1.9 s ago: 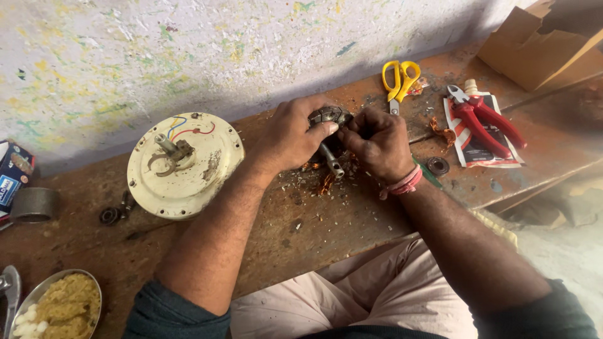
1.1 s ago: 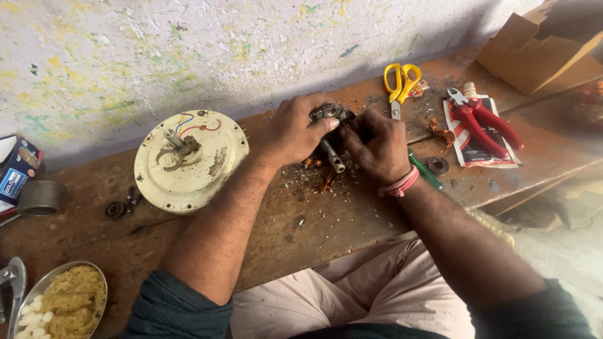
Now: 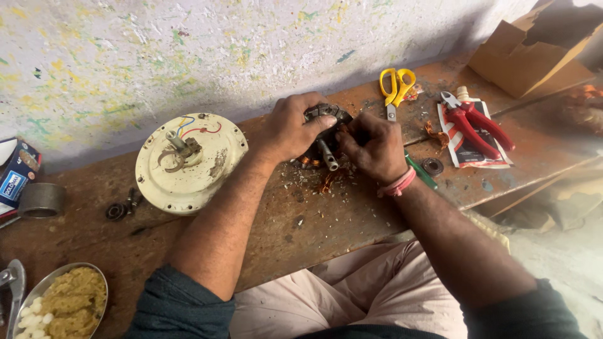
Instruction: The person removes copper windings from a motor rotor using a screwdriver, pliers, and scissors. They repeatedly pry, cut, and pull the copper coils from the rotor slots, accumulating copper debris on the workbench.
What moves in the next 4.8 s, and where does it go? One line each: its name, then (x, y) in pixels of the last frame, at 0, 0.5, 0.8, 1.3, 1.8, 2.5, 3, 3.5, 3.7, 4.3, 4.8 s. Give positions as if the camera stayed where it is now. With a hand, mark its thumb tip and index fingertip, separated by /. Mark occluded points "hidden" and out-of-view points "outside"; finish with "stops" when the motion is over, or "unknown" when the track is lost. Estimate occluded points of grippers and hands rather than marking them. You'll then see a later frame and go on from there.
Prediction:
dark motor rotor with steel shaft: (326, 128) (332, 130) (328, 128) (329, 125) (329, 125) (333, 130) (331, 127) (333, 126) (333, 123) (339, 123) (342, 126)
green-handled screwdriver: (415, 168) (415, 168) (415, 168) (415, 168) (415, 168) (415, 168) (413, 136) (397, 104) (419, 137) (384, 166) (417, 124)
left hand: (335, 121)/(330, 110) (341, 123)/(338, 111) (335, 121)/(331, 110) (334, 115)/(328, 107) (336, 116)/(328, 107) (325, 127)/(330, 111) (323, 126)/(324, 112) (326, 128)/(332, 108) (327, 125)/(330, 104) (333, 129)/(339, 105) (335, 130)/(341, 111)
right hand: (343, 134)/(354, 136) (343, 136)/(356, 136) (342, 151)/(346, 146) (342, 147)/(342, 132) (348, 164)/(344, 152) (407, 159)/(421, 145) (430, 137)/(435, 133) (381, 115)/(383, 115) (389, 124)/(392, 121) (365, 148)/(366, 141) (375, 122)/(380, 120)

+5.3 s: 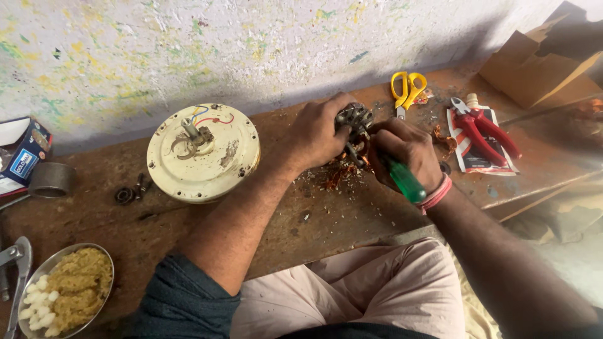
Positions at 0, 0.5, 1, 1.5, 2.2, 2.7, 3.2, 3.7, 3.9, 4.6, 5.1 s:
dark motor rotor with steel shaft: (353, 125) (353, 125) (353, 125) (352, 126) (348, 123) (351, 125) (351, 127) (350, 127) (349, 128) (333, 136) (346, 122)
green-handled screwdriver: (397, 171) (444, 122) (432, 124) (408, 143) (400, 136) (440, 121) (409, 138) (448, 122) (451, 126) (418, 122) (445, 123)
left hand: (349, 129)/(357, 108) (349, 128)/(355, 106) (346, 128)/(354, 108) (348, 128)/(356, 104) (346, 126)/(353, 106) (345, 126)/(350, 108) (351, 131)/(357, 107) (346, 129)/(353, 107) (345, 129)/(353, 110) (333, 132)/(331, 109) (345, 126)/(341, 106)
right hand: (373, 145)/(378, 144) (403, 120)/(405, 118) (384, 121)/(384, 121) (381, 137)/(386, 138) (373, 131)/(381, 134) (388, 123)/(394, 119) (377, 136)/(376, 133) (395, 120)/(400, 115) (411, 120)/(407, 121) (389, 104)/(395, 107) (406, 107)/(407, 108)

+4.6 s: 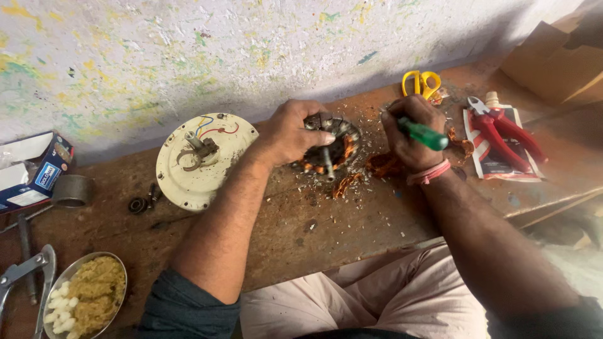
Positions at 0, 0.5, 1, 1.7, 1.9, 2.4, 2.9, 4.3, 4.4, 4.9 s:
dark motor rotor with steel shaft: (331, 143) (343, 128) (346, 129) (343, 126) (346, 124) (344, 127) (339, 116) (347, 125) stops
green-handled screwdriver: (413, 130) (437, 134) (394, 173) (412, 123) (430, 124) (425, 124) (356, 178) (414, 115) (423, 114) (417, 125)
left hand: (331, 138)/(328, 115) (343, 133)/(338, 113) (348, 131)/(341, 108) (344, 127)/(344, 113) (343, 129)/(341, 105) (342, 130)/(343, 102) (341, 129)/(341, 113) (342, 128)/(343, 111) (343, 127)/(342, 111) (341, 131)/(339, 108)
right hand: (387, 109)/(393, 113) (400, 114)/(402, 115) (363, 137)/(363, 143) (368, 120)/(369, 123) (386, 115)/(389, 112) (384, 112)/(386, 113) (345, 156)/(340, 149) (363, 118)/(364, 117) (374, 110)/(380, 112) (363, 113)/(372, 118)

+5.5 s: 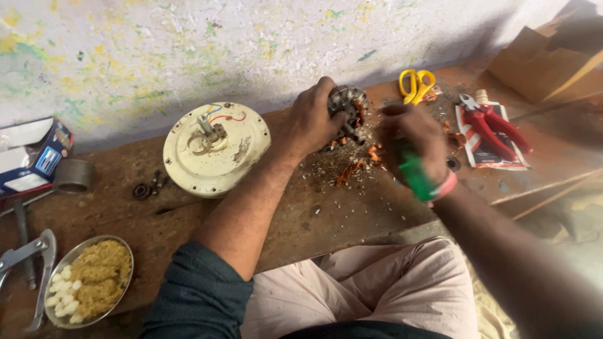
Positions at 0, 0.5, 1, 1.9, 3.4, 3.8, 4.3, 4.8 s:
green-handled screwdriver: (409, 164) (437, 112) (406, 122) (392, 120) stops
left hand: (347, 111)/(336, 97) (353, 118)/(341, 109) (345, 118)/(350, 98) (339, 113)/(335, 102) (348, 118)/(345, 92) (342, 114)/(343, 96) (340, 111)/(335, 95) (344, 115)/(327, 92)
right hand: (382, 132)/(384, 128) (417, 109)/(433, 104) (411, 130)/(414, 123) (362, 108)/(367, 106) (378, 114)/(366, 84) (368, 126)/(358, 107) (359, 117)/(351, 101) (366, 100)/(368, 97)

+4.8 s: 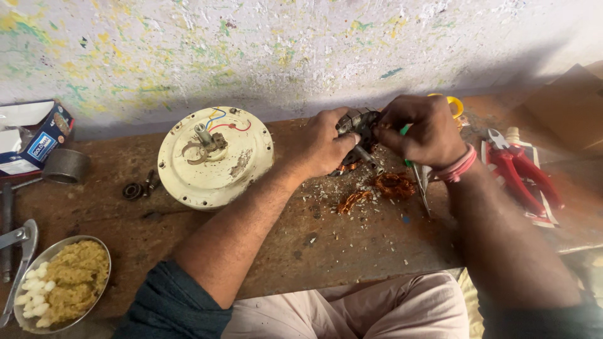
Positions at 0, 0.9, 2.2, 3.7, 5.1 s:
dark motor rotor with steel shaft: (359, 133) (361, 134) (367, 138) (374, 157) (369, 150)
red-handled cutting pliers: (514, 163) (514, 163) (514, 163) (462, 173) (437, 167)
left hand: (356, 139)/(343, 112) (357, 140)/(345, 115) (363, 143)/(364, 129) (370, 166)/(384, 142) (364, 160)/(376, 138)
right hand: (383, 129)/(385, 126) (377, 130)/(383, 145) (475, 131)/(497, 124) (481, 196)/(467, 183) (456, 186)/(438, 159)

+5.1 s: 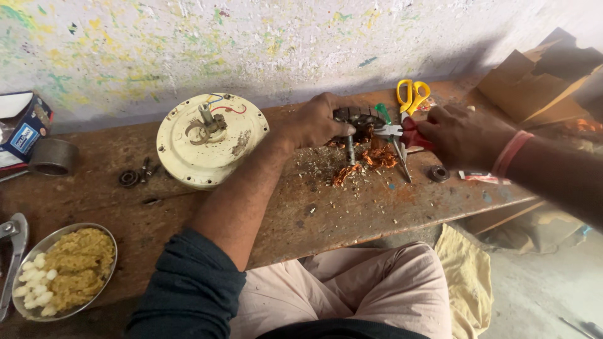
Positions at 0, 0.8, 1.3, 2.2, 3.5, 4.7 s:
dark motor rotor with steel shaft: (356, 124) (356, 125) (350, 121) stops
red-handled cutting pliers: (416, 134) (422, 132) (403, 136) (467, 128) (480, 134) (480, 134)
left hand: (352, 133)/(361, 113) (354, 136)/(361, 116) (347, 130)/(356, 110) (351, 126)/(357, 99) (348, 121)/(350, 108) (348, 123)/(351, 113)
right hand: (432, 150)/(416, 128) (422, 148)/(426, 143) (413, 153)/(398, 134) (466, 159)/(455, 135) (371, 134)/(371, 92) (362, 133)/(372, 112)

